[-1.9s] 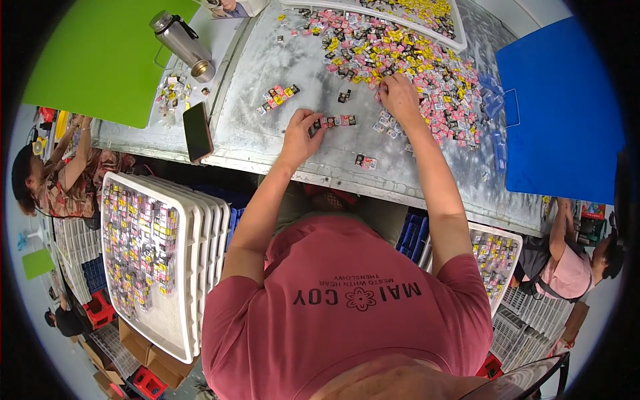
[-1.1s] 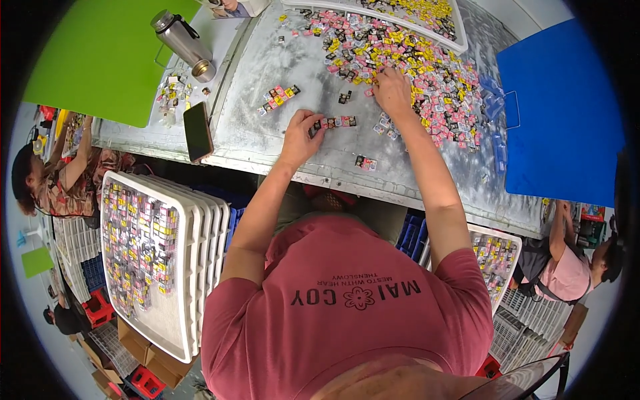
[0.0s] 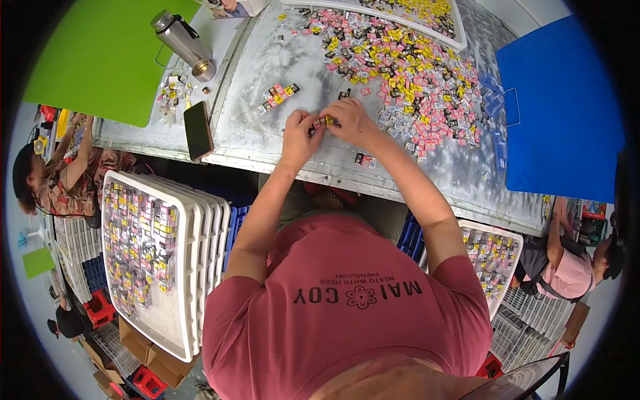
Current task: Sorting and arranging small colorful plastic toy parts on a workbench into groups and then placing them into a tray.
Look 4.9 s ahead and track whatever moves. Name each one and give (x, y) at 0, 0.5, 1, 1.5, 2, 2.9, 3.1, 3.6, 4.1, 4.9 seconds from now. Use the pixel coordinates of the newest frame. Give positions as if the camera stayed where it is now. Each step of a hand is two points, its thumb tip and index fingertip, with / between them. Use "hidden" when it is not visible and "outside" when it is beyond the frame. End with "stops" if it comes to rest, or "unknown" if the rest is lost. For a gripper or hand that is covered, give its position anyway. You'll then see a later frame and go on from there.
row of colorful plastic tiles: (324, 121) (334, 120) (335, 119) (335, 121) (334, 121) (335, 121) (336, 121) (340, 120) (335, 120) (343, 135)
yellow plastic tile: (328, 120) (335, 120) (336, 119) (337, 121) (337, 121) (338, 121) (339, 121) (338, 120) (339, 120) (350, 136)
black plastic tile: (355, 117) (357, 116) (367, 115) (372, 114) (374, 113) hidden hidden hidden hidden hidden
left hand: (322, 129)/(320, 117) (322, 127)/(320, 114) (326, 128)/(324, 114) (323, 129)/(322, 113) (323, 127)/(323, 115) (324, 131)/(323, 113) (323, 131)/(323, 113) (323, 129)/(323, 113) (326, 128)/(327, 114) (336, 141)/(338, 128)
right hand: (331, 125)/(326, 116) (349, 122)/(344, 104) (367, 121)/(365, 111) (373, 120)/(371, 111) (377, 76)/(375, 73) (369, 123)/(363, 116) (366, 119)/(365, 113) (369, 123)/(364, 111) (348, 130)/(343, 112) (356, 142)/(353, 129)

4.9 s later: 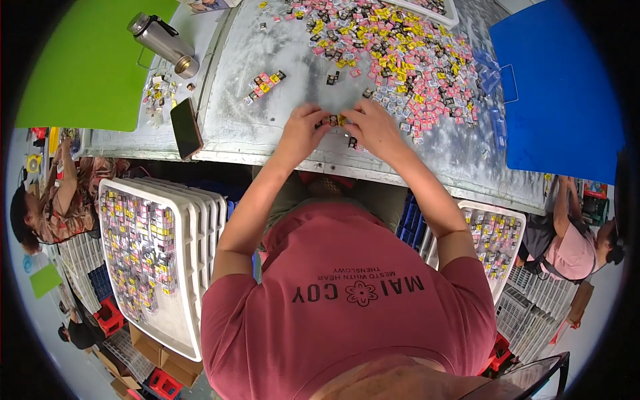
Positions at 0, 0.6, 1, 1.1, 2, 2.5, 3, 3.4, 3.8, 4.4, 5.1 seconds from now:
row of colorful plastic tiles: (334, 120) (356, 154) (358, 153) (357, 152) (359, 153) (356, 151) (355, 152) (355, 152) (354, 152) (354, 152) (344, 146)
yellow plastic tile: (341, 120) (358, 154) (356, 153) (355, 152) (354, 152) (355, 151) (354, 152) (354, 152) (354, 152) (354, 151) hidden
left hand: (327, 127)/(328, 113) (344, 159)/(349, 147) (341, 156)/(344, 145) (342, 156)/(343, 145) (349, 158)/(346, 149) (346, 158)/(346, 148) (336, 158)/(340, 149) (334, 154)/(337, 148) (336, 154)/(337, 148) (335, 156)/(337, 148) (324, 159)/(333, 147)
right hand: (348, 126)/(343, 113) (368, 162)/(368, 147) (373, 159)/(372, 149) (372, 159)/(371, 150) (377, 160)/(376, 154) (371, 161)/(371, 154) (372, 162)/(373, 156) (372, 162)/(372, 156) (372, 161)/(373, 156) (371, 161)/(373, 156) (356, 156)/(355, 147)

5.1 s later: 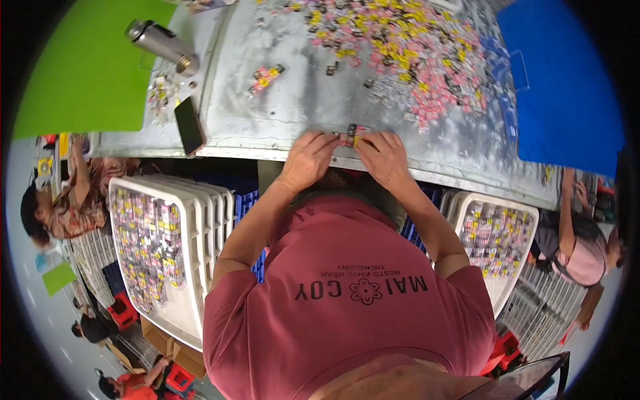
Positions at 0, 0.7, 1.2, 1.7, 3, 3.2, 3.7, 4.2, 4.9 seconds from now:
row of colorful plastic tiles: (348, 141) hidden hidden (383, 130) (267, 79) (248, 75) stops
clear pack with three tiles: (358, 131) hidden hidden hidden (265, 76) (246, 73) stops
left hand: (329, 154)/(337, 141) (373, 161)/(371, 125) (375, 148)/(372, 120) (367, 134)/(373, 117) (262, 92)/(254, 68) (246, 89)/(239, 67) (347, 104)/(347, 72) (366, 121)/(371, 93) (356, 99)/(366, 86)
right hand: (361, 151)/(360, 141) (374, 159)/(374, 132) (380, 147)/(384, 118) unknown

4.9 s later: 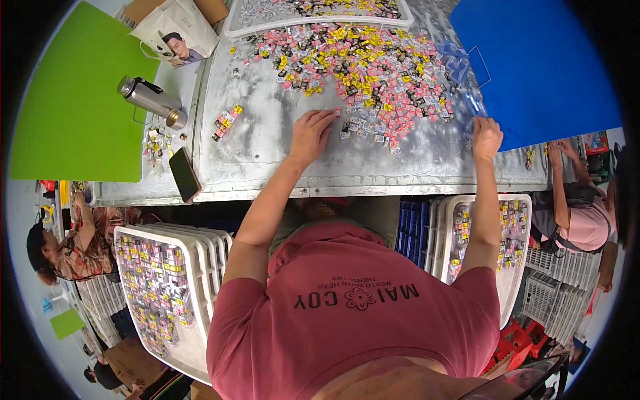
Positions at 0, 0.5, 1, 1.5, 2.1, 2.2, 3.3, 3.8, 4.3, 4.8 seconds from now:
clear pack with three tiles: (475, 123) (371, 174) (341, 122) (341, 119) (348, 139) (355, 159) hidden (347, 160) stops
left hand: (327, 129)/(333, 115) (326, 125)/(327, 106) (332, 123)/(338, 106) (338, 124)/(341, 106) (343, 143)/(348, 124) (349, 164)/(355, 145) (308, 97)/(299, 77) (308, 150)/(306, 127) (301, 151)/(302, 133) (307, 149)/(306, 137)
right hand: (473, 119)/(477, 121) (366, 185)/(364, 177) (345, 132)/(344, 124) (349, 125)/(346, 116) (356, 143)/(353, 133) (361, 164)/(360, 154) (322, 154)/(315, 133) (329, 136)/(323, 120) (323, 144)/(315, 129) (329, 140)/(322, 131)

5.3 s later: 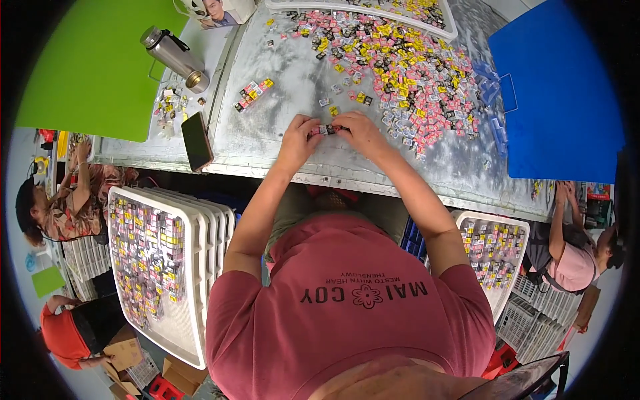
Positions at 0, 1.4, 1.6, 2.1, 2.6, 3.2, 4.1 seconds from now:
pink plastic tile: (315, 131) (304, 133) (302, 126) hidden hidden hidden hidden
left hand: (321, 137)/(320, 122) (308, 138)/(307, 128) (301, 133)/(302, 125) (188, 94)/(178, 93) (316, 105)/(329, 97) (325, 144)/(320, 123) (324, 140)/(321, 124)
right hand: (338, 133)/(335, 123) (349, 129)/(343, 120) (344, 124)/(339, 114) (362, 121)/(358, 112) (367, 111)/(364, 102) (368, 115)/(365, 107) (352, 124)/(349, 112)

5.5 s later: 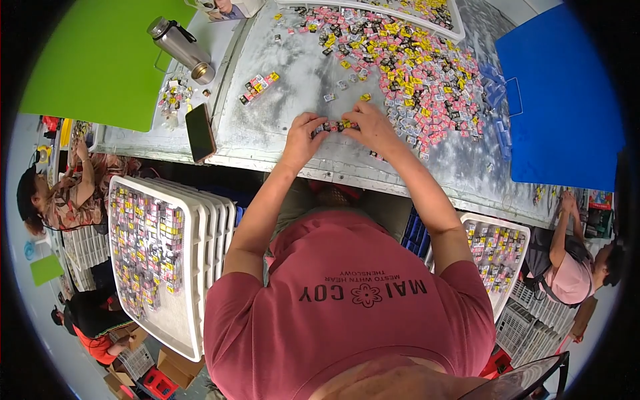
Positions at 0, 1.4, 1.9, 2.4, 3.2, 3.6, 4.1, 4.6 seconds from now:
clear pack with three tiles: (376, 154) (376, 154) (379, 148) (379, 148) (387, 149) (377, 151) (375, 154) (305, 97)
row of black, pink and yellow tiles: (334, 126) (379, 161) (375, 159) (374, 158) (386, 162) (379, 163) (375, 164) (313, 100)
left hand: (325, 133)/(325, 119) (357, 160)/(362, 148) (356, 157)/(360, 148) (350, 154)/(355, 147) (369, 189)/(380, 155) (358, 171)/(374, 148) (358, 174)/(372, 151) (306, 110)/(302, 89)
right hand: (347, 133)/(345, 119) (389, 169)/(392, 158) (388, 168)/(391, 163) (390, 170)/(394, 167) (389, 183)/(393, 168) (470, 146)/(478, 140) (494, 144)/(494, 147) (500, 148)/(501, 151)

